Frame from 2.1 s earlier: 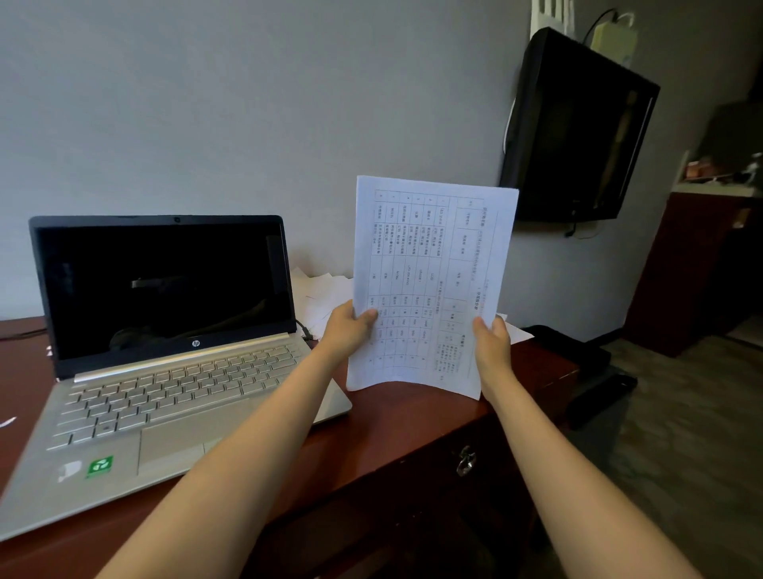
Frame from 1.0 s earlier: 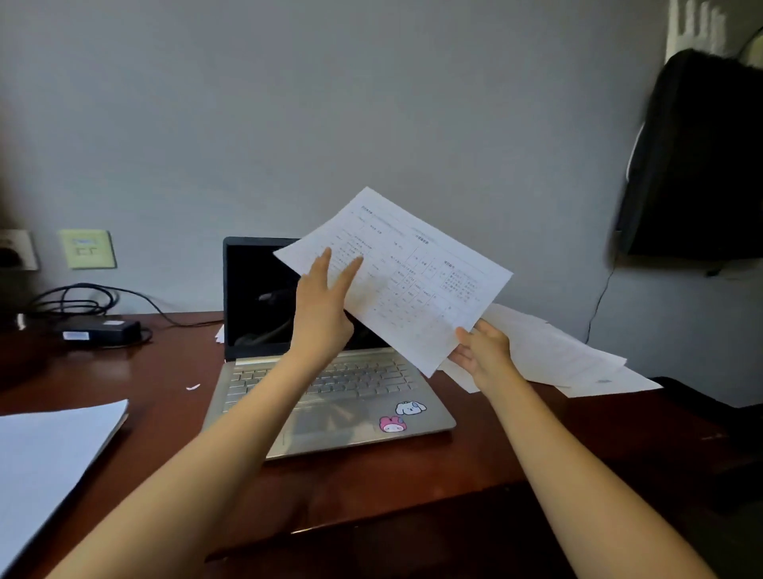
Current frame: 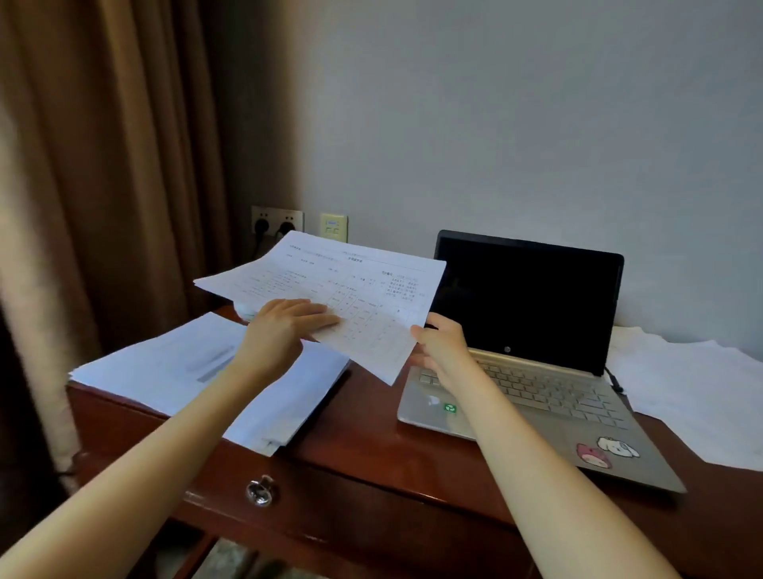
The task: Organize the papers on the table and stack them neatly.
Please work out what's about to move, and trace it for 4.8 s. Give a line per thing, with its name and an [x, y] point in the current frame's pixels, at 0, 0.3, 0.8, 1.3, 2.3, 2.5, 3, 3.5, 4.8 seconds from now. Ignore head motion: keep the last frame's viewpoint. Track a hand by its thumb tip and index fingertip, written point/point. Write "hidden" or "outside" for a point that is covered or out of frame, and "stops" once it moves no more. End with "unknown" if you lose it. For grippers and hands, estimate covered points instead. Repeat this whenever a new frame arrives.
printed paper sheets with tables: [337, 293] [283, 320] [251, 366] [250, 379] [250, 379] [250, 379] [250, 379] hidden hidden
bunch of white paper sheets: hidden hidden hidden hidden outside outside outside outside [749, 394]
left hand: [285, 330]/[328, 318] [211, 364]/[261, 345] [184, 413]/[230, 385] [223, 367]/[275, 357] [535, 366]/[548, 341] [583, 386]/[594, 358] [672, 438]/[675, 418] [743, 483]/[727, 465] [728, 461]/[728, 456]
right hand: [412, 332]/[405, 316] [351, 348]/[340, 331] [316, 389]/[310, 380] [336, 380]/[339, 389] [594, 388]/[598, 374] [650, 411]/[658, 391] [737, 479]/[755, 467] outside [748, 445]/[743, 420]

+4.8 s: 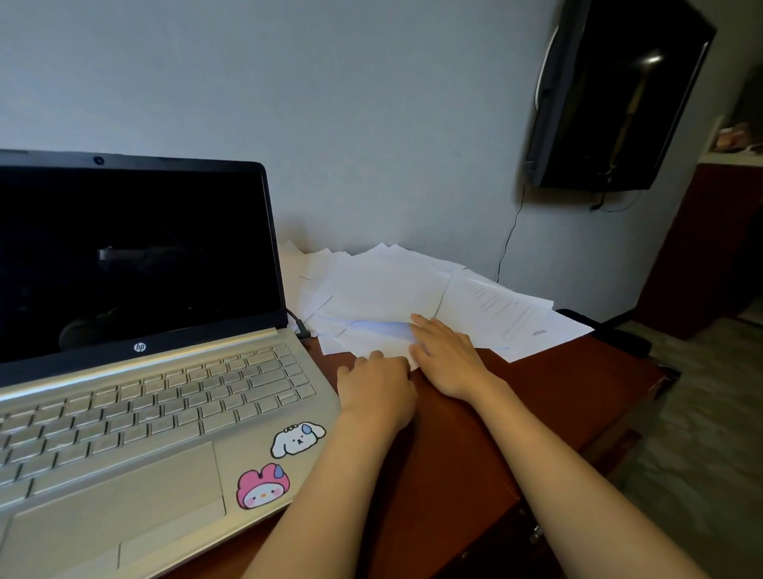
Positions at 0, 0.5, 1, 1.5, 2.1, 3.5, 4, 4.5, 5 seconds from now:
bunch of white paper sheets: [399, 304] [396, 323] [375, 306] [370, 305] [386, 310] [428, 318] [430, 308] [495, 343] [516, 399]
left hand: [404, 370]/[404, 360] [388, 372]/[392, 368] [381, 363]/[387, 333] [379, 362]/[385, 343] [383, 357]/[386, 333] [383, 325]/[411, 277] [381, 323]/[406, 277] [423, 327]/[429, 286] [455, 396]/[486, 368]
right hand: [414, 341]/[408, 315] [470, 330]/[445, 328] [459, 333]/[503, 318] [451, 332]/[477, 329] [466, 329]/[461, 333] [480, 334]/[512, 336] [519, 333]/[511, 333] [470, 379]/[478, 397] [591, 377]/[584, 366]

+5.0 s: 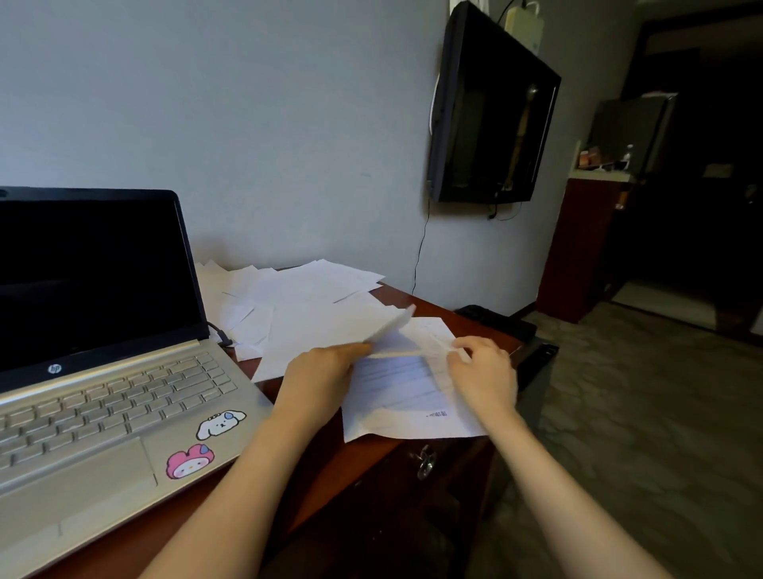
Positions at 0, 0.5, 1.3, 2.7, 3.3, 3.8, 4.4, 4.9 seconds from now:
bunch of white paper sheets: [376, 358] [390, 373] [435, 381] [390, 268] [384, 234] [391, 282] [366, 280] [178, 299]
left hand: [351, 371]/[377, 349] [388, 387]/[419, 373] [370, 381]/[346, 348] [336, 232]/[320, 224] [327, 251]/[320, 244] [300, 270]/[287, 260] [246, 279]/[223, 222] [115, 388]/[208, 336]
right hand: [454, 347]/[452, 340] [483, 390]/[483, 393] [506, 406]/[499, 401] [443, 274]/[448, 264] [432, 317]/[434, 304] [466, 292]/[471, 283] [441, 299]/[433, 294] [310, 320]/[304, 316]

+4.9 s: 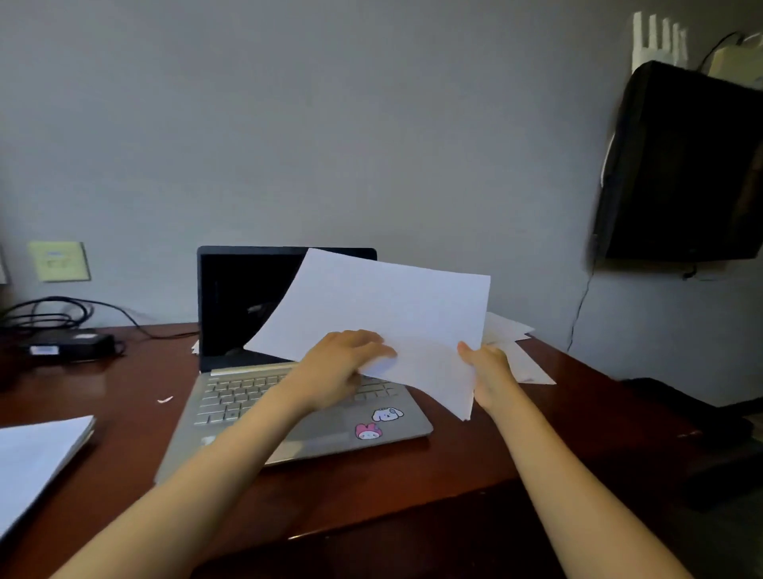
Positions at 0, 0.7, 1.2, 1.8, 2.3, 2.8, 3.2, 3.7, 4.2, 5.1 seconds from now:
bunch of white paper sheets: [387, 322] [85, 364] outside outside outside stops
small white paper scrap: [165, 400] [165, 400] [165, 400] [165, 400] hidden hidden hidden hidden [63, 568] hidden
left hand: [342, 370]/[389, 351] [3, 425]/[111, 377] outside outside outside [48, 476]/[50, 481] [67, 445]/[96, 446] [84, 450]/[117, 451] [107, 438]/[168, 440] [118, 486]/[162, 493]
right hand: [457, 353]/[453, 350] [214, 369]/[216, 374] [36, 426]/[55, 420] outside/[7, 473] [123, 414]/[119, 420] [138, 422]/[123, 432] [151, 406]/[159, 394] [113, 471]/[103, 469] [165, 494]/[124, 506] [233, 451]/[199, 465]

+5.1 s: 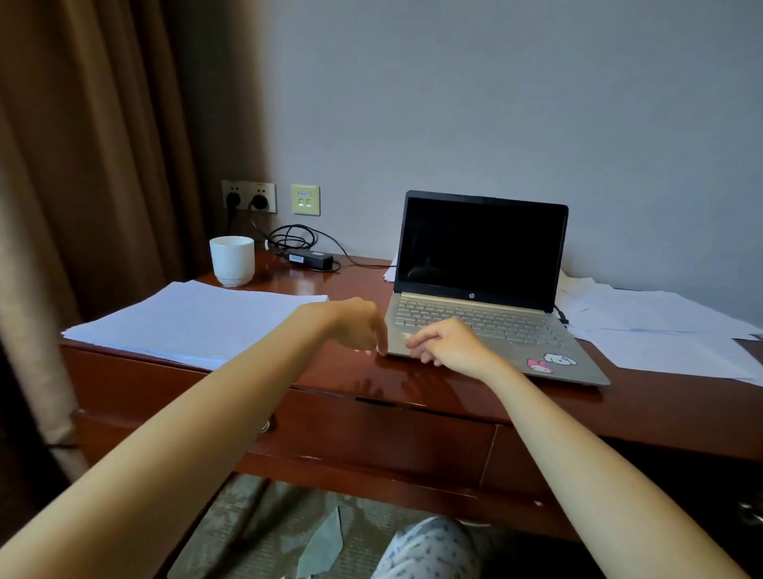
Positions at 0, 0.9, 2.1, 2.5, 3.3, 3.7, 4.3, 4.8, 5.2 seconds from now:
bunch of white paper sheets: [656, 328] [656, 328] [656, 325] [670, 326] [709, 359] [715, 360] [701, 378] [683, 384] [685, 387]
left hand: [366, 337]/[386, 354] [559, 340]/[575, 334] [629, 341]/[624, 327] [652, 342]/[659, 336] [681, 384]/[748, 382] [607, 330]/[638, 333] [596, 339]/[635, 347] [607, 346]/[610, 344] [593, 337]/[613, 328]
right hand: [431, 344]/[406, 347] [614, 367]/[606, 345] [691, 349]/[684, 354] [711, 343]/[696, 358] outside outside [762, 391]/outside [762, 406]/outside outside

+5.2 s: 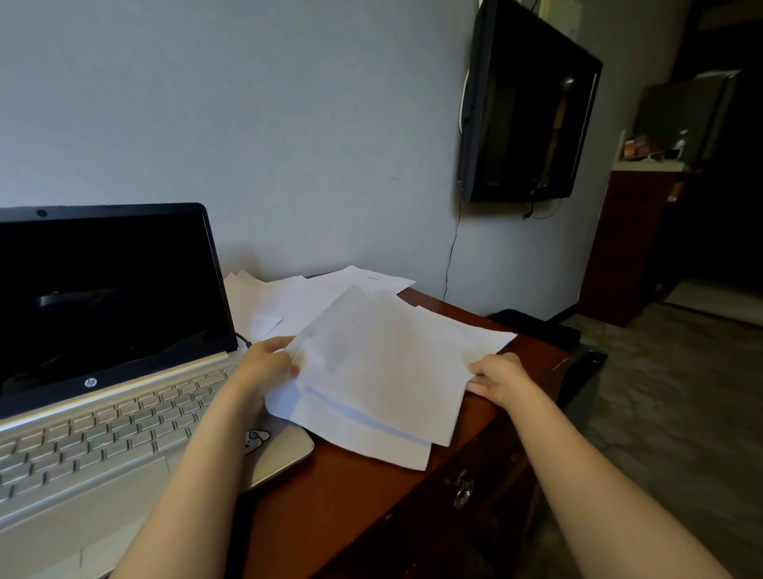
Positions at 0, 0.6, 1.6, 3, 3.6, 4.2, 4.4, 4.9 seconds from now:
bunch of white paper sheets: [381, 370] [415, 376] [412, 270] [60, 239] outside hidden hidden hidden
left hand: [285, 370]/[303, 346] [349, 383]/[351, 363] [357, 248]/[341, 231] outside unknown
right hand: [472, 374]/[471, 360] [458, 374]/[459, 370] [471, 277]/[470, 260] [205, 340]/[199, 329] outside unknown

